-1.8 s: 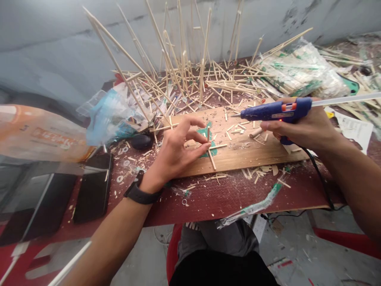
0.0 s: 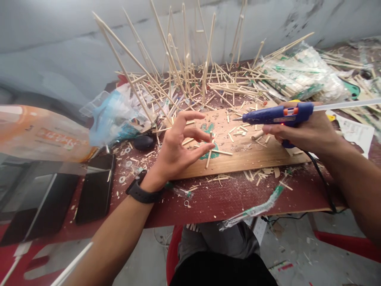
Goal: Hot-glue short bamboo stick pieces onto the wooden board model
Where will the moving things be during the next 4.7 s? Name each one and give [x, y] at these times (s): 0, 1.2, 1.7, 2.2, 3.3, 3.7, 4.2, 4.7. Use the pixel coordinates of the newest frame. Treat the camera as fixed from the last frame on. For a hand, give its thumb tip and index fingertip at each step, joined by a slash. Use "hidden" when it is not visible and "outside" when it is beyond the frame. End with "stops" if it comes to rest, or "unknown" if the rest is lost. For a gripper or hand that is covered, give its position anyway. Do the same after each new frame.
blue hot glue gun: [287, 115] [375, 131] [364, 137] [351, 142] stops
small bamboo stick cross assembly: [211, 150] [208, 154] [211, 155] [208, 152] [190, 132] [194, 136] [202, 139] [207, 139]
left hand: [213, 146]/[205, 121] [214, 145]/[203, 119] [215, 149]/[211, 123] [209, 144]/[200, 111] [188, 125]/[159, 80] [190, 127]/[171, 92] [201, 133]/[192, 107] [204, 133]/[203, 109]
right hand: [255, 129]/[268, 124] [349, 131]/[375, 136] unknown

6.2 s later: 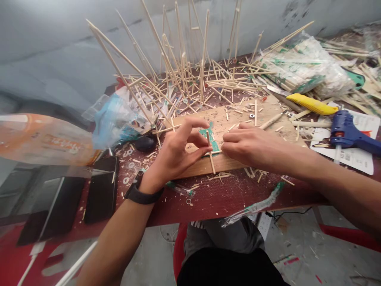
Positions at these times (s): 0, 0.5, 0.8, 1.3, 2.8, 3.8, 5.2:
left hand: [212, 148]/[209, 131] [212, 151]/[208, 130] [209, 148]/[207, 131] [210, 148]/[207, 134] [209, 147]/[203, 132] [206, 147]/[206, 127] [209, 146]/[200, 128]
right hand: [226, 151]/[231, 158] [224, 149]/[232, 155] [225, 148]/[230, 154] [222, 141]/[224, 146] [218, 149]/[222, 153] [238, 126]/[240, 131] [219, 149]/[220, 152]

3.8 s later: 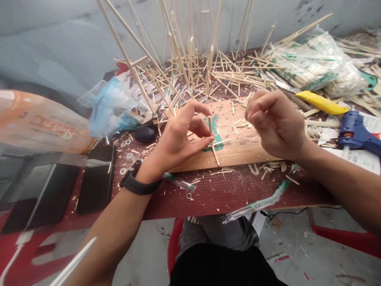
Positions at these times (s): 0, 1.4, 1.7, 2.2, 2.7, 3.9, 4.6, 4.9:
small bamboo stick cross assembly: [213, 145] [216, 143] [214, 142] [211, 143] [211, 143] [206, 135] stops
left hand: [211, 139]/[213, 118] [215, 139]/[208, 117] [214, 137]/[206, 115] [210, 137]/[208, 117] [211, 139]/[209, 120] [202, 129]/[191, 96] [197, 127]/[187, 96] [198, 126]/[186, 96]
right hand: [251, 115]/[251, 123] [224, 143]/[225, 146] [228, 136]/[231, 141] [239, 120]/[242, 125] [237, 119]/[241, 126] [223, 126]/[223, 129] [202, 132]/[206, 134] [202, 131]/[211, 132]

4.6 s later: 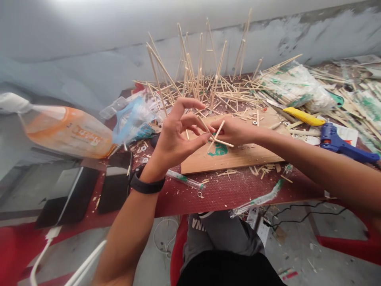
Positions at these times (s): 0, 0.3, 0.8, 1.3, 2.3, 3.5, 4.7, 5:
left hand: [210, 134]/[205, 113] [210, 134]/[204, 112] [212, 135]/[206, 113] [214, 137]/[207, 115] [208, 136]/[205, 120] [206, 137]/[206, 121] [206, 137]/[208, 118] [207, 137]/[208, 119]
right hand: [209, 139]/[213, 141] [209, 139]/[217, 139] [212, 137]/[214, 137] [227, 131]/[232, 133] [246, 120]/[247, 124] [235, 141]/[236, 146] stops

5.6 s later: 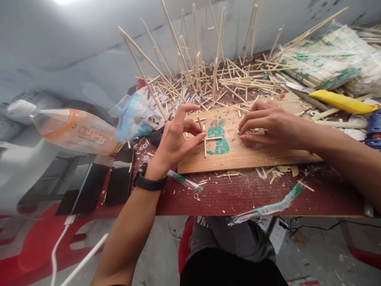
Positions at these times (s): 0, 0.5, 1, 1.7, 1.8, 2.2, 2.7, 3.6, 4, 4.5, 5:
left hand: [204, 136]/[202, 109] [203, 131]/[194, 103] [207, 134]/[196, 106] [206, 132]/[198, 108] stops
right hand: [239, 138]/[243, 140] [240, 137]/[241, 140] [240, 138]/[241, 140] [240, 138]/[240, 140] [240, 137]/[241, 140] [240, 137]/[241, 139] [240, 137]/[241, 139] [210, 163]/[212, 161] [211, 164]/[209, 161] [212, 163]/[204, 159] [212, 163]/[202, 160]

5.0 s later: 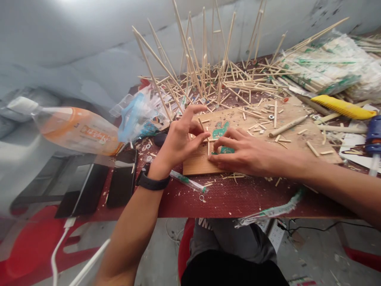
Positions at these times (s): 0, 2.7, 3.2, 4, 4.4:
left hand: [207, 134]/[208, 111] [208, 130]/[199, 99] stops

